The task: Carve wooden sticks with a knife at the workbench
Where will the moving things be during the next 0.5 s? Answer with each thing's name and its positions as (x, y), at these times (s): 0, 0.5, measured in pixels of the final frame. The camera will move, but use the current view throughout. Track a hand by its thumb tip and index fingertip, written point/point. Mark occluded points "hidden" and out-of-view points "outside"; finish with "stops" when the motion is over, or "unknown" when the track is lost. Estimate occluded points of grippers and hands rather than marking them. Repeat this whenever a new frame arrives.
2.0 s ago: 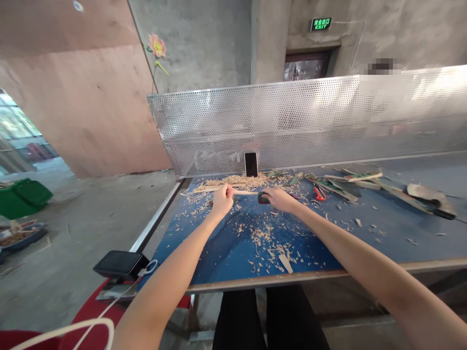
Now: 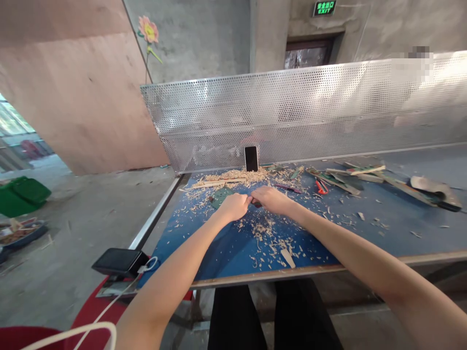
folded green sandpaper piece: (256, 201) (269, 188)
right hand: (257, 201)/(255, 204) (268, 184)/(270, 189)

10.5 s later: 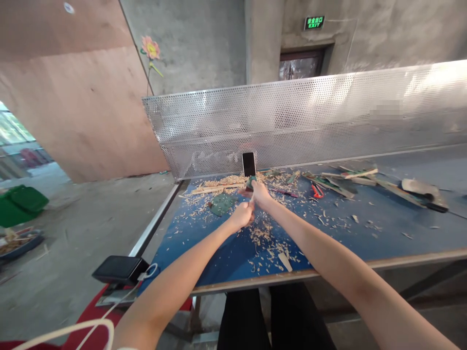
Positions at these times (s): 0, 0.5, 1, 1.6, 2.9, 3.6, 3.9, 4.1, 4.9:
thin pale wooden stick: (252, 199) (249, 197) (265, 200) (245, 187) (241, 198) (244, 198) (246, 198) (242, 199) (247, 198)
folded green sandpaper piece: (251, 183) hidden hidden (262, 176) (245, 186) (247, 186) (250, 184) (244, 186) (251, 183)
left hand: (255, 196)/(251, 210) (255, 196)/(249, 209) (265, 204)/(259, 216) (249, 191)/(245, 201) (250, 197)/(244, 203) (250, 199)/(242, 203) stops

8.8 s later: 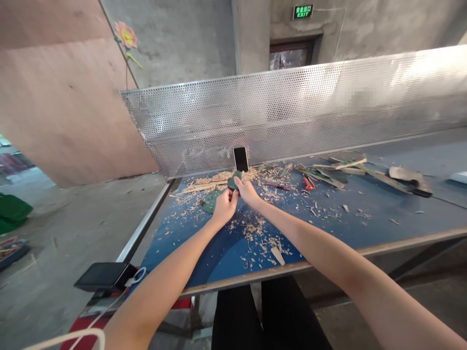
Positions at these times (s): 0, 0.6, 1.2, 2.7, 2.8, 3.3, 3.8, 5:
folded green sandpaper piece: (234, 181) (235, 180) (243, 175) (242, 177) (242, 178) (243, 177) (242, 177) (238, 181)

